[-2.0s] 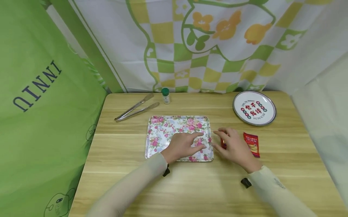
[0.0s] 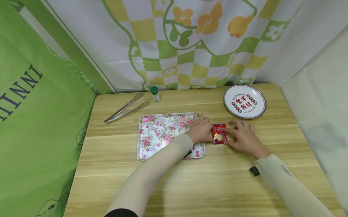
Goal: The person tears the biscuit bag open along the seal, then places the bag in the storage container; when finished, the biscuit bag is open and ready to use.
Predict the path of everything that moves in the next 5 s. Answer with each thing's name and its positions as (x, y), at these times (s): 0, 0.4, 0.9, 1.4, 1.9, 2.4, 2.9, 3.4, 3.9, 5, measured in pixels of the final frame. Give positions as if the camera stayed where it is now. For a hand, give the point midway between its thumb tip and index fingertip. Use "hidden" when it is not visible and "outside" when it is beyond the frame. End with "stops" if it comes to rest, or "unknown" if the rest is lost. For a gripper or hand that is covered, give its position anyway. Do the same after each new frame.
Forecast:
red biscuit bag: (219, 134) (218, 135) (219, 133) (220, 132) (201, 135) (183, 138) (179, 141) (180, 138) (180, 135) (180, 130)
left hand: (216, 135) (215, 135) (214, 133) (216, 130) (196, 125) (184, 132) (183, 135) (184, 136) (181, 133) (181, 129)
right hand: (225, 135) (226, 136) (226, 128) (227, 125) (207, 128) (190, 132) (187, 134) (184, 134) (184, 130) (185, 123)

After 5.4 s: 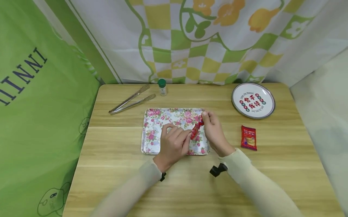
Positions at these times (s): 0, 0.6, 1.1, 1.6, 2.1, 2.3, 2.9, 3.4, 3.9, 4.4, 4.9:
red biscuit bag: (196, 130) (193, 130) (193, 141) (192, 145) stops
left hand: (192, 130) (188, 129) (189, 140) (186, 143) (185, 143) (185, 143) (184, 142) (188, 137) (225, 134) (242, 134) (243, 138)
right hand: (202, 115) (197, 115) (195, 125) (196, 129) (193, 128) (192, 128) (190, 132) (239, 122) (259, 134) (261, 139) (261, 140)

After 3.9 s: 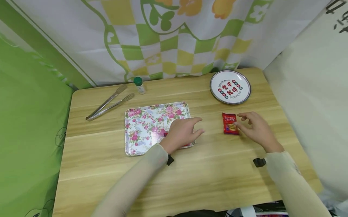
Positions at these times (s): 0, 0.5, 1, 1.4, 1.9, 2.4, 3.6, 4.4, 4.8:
red biscuit bag: (230, 124) (230, 124) (230, 124) (230, 123) (225, 114) (191, 114) (163, 132) (163, 135) (167, 138)
left hand: (205, 124) (222, 122) (224, 126) (223, 127) (219, 118) (186, 118) (161, 125) (165, 131) (168, 134)
right hand: (238, 120) (241, 124) (241, 125) (240, 123) (234, 115) (201, 114) (172, 130) stops

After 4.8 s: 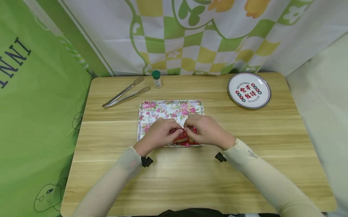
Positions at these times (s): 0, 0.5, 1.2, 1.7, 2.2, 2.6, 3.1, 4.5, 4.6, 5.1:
red biscuit bag: (182, 135) (184, 136) (185, 133) (186, 132) (187, 130) (187, 129) (187, 128) (187, 119) stops
left hand: (184, 131) (185, 131) (184, 126) (185, 126) (186, 128) (186, 130) (186, 130) (182, 119) stops
right hand: (187, 130) (191, 131) (188, 127) (190, 123) (191, 121) (192, 121) (192, 119) (193, 109) (193, 109) (189, 110)

